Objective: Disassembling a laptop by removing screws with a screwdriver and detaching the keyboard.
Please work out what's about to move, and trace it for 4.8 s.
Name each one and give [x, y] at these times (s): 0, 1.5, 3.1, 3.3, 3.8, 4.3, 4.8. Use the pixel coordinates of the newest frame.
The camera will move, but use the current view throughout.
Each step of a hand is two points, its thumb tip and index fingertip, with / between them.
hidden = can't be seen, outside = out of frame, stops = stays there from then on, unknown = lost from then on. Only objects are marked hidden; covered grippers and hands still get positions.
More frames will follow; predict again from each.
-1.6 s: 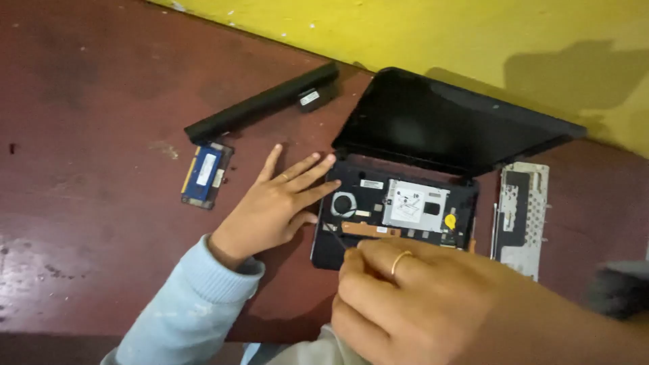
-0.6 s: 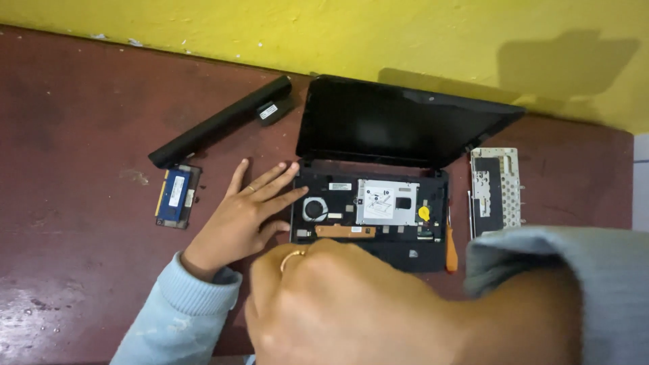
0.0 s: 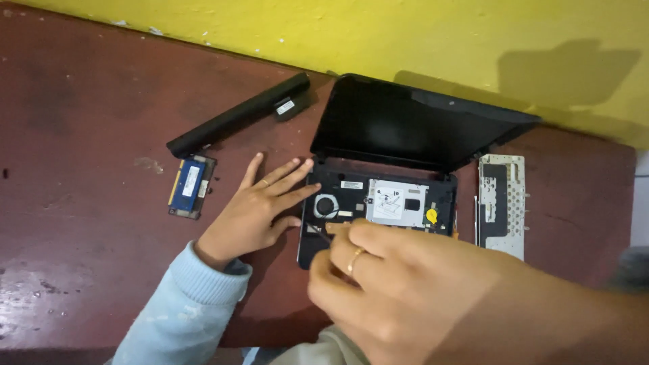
long screwdriver with translucent amber handle: [327, 239] [396, 230] hidden [514, 323] [519, 310] [497, 314] [541, 235]
left hand: [298, 223]/[319, 186] [297, 225]/[319, 188] [443, 277]/[454, 266] stops
right hand: [337, 310]/[355, 271] [441, 254]/[399, 228] unknown

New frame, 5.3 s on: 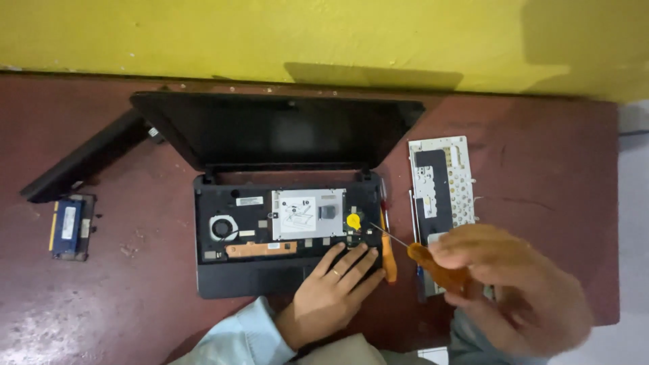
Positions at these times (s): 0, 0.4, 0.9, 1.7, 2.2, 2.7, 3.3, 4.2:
long screwdriver with translucent amber handle: [416, 251] [429, 262] [440, 254] [441, 248] [434, 245] [434, 252] [431, 255] [413, 252]
left hand: [364, 285]/[383, 272] [387, 263]/[394, 218] [450, 266]/[439, 243] [437, 271]/[444, 232] [443, 267]/[435, 233] [435, 271]/[459, 239] [397, 280]/[412, 226] [328, 313]/[347, 278]
right hand: [458, 293]/[473, 268] [467, 281]/[446, 291] [442, 268]/[461, 240] [466, 266]/[464, 236] [443, 265]/[461, 231] [443, 261]/[448, 245] [432, 255]/[481, 256] [447, 277]/[442, 267]

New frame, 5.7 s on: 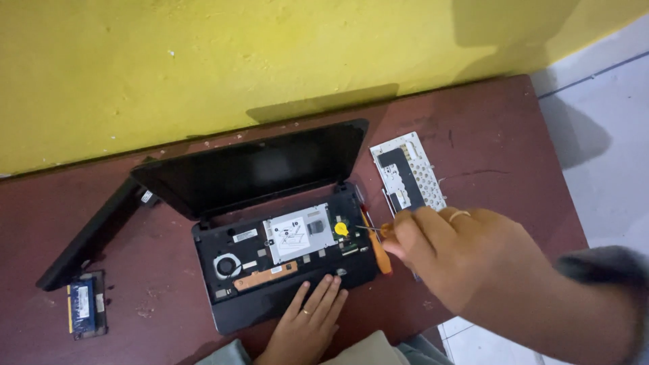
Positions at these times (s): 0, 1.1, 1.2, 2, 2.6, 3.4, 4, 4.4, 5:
long screwdriver with translucent amber handle: [384, 232] [392, 256] [383, 256] [386, 237] [380, 225] [461, 193] [398, 244] [398, 245] [456, 231]
left hand: [338, 323]/[346, 292] [338, 315]/[345, 287] [335, 306]/[342, 278] [330, 286]/[336, 261] [330, 289]/[338, 266] [328, 291]/[337, 266] [339, 286]/[338, 263] [336, 285]/[338, 264] [331, 281]/[335, 265]
right hand: [388, 247]/[413, 242] [436, 277]/[425, 266] [408, 277]/[416, 277] [404, 263]/[404, 243] [416, 232]/[413, 240] [505, 214]/[475, 188] [402, 270]/[407, 255] [403, 274]/[406, 253] [493, 250]/[501, 225]

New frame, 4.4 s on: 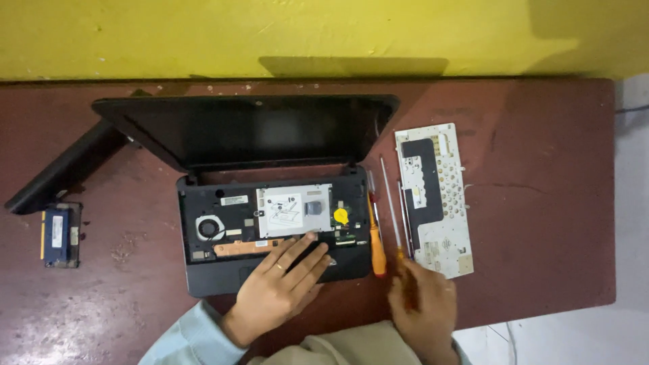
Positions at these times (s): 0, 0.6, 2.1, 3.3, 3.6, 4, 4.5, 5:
long screwdriver with translucent amber handle: [400, 250] [470, 255] [442, 239] [363, 250] [375, 227] [378, 244] [373, 238] [362, 222]
left hand: [321, 280]/[328, 259] [316, 276]/[325, 260] [305, 274]/[322, 257] [358, 254]/[360, 237] [387, 242]/[379, 220] [374, 253]/[397, 216] [367, 265]/[389, 230] [320, 295]/[318, 240]
right hand: [397, 283]/[406, 262] [507, 288]/[527, 264] [508, 244]/[492, 244] [363, 284]/[364, 282] [368, 254]/[380, 215] [387, 266]/[376, 240] [442, 265]/[368, 249] [439, 243]/[396, 238]

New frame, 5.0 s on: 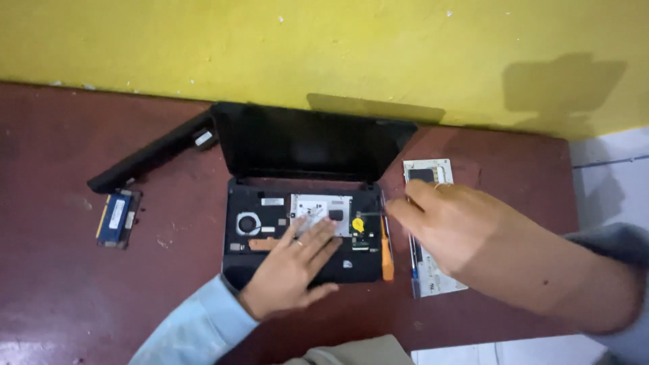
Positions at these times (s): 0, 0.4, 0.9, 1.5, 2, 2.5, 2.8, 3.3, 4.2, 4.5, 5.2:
long screwdriver with translucent amber handle: [386, 213] [388, 214] [398, 233] [390, 208] [391, 226] [395, 215] [393, 225] [395, 219] [401, 212] [395, 211] [403, 222]
left hand: [341, 284]/[342, 236] [346, 295]/[348, 228] [342, 291]/[347, 230] [342, 290]/[346, 231] [339, 290]/[346, 228] [342, 290]/[347, 229] [356, 266]/[355, 216] [408, 233]/[391, 212] [404, 226]/[399, 208] [402, 224]/[401, 211] [398, 221]/[410, 218]
right hand: [447, 229]/[414, 225] [424, 237]/[406, 216] [424, 260]/[415, 235] [405, 232]/[408, 215] [408, 251]/[406, 222] [413, 233]/[409, 202] [422, 245]/[407, 250] [389, 253]/[411, 200] [413, 228]/[413, 194] [409, 245]/[402, 213] [406, 245]/[426, 197]

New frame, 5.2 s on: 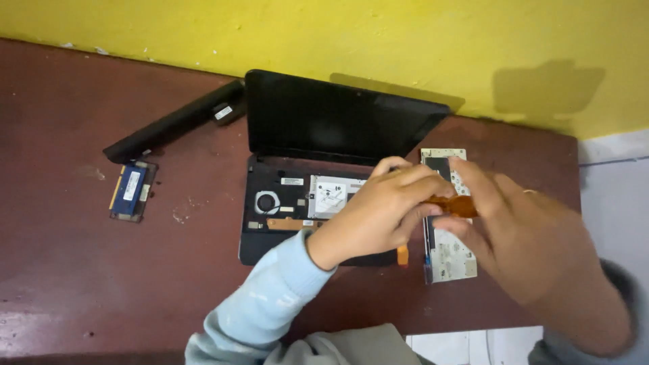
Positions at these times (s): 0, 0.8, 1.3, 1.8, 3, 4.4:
long screwdriver with translucent amber handle: [438, 204] [436, 198] [430, 199] [429, 209] [447, 231] [430, 210]
left hand: [434, 202]/[447, 199] [427, 202]/[447, 192] [429, 210]/[440, 197] [330, 267]/[347, 237] [282, 272]/[308, 257] [283, 277]/[307, 252]
right hand: [439, 226]/[461, 180] [473, 228]/[444, 198] [444, 237]/[455, 189] [446, 224]/[442, 206] [483, 257]/[465, 234] [440, 212]/[437, 189]

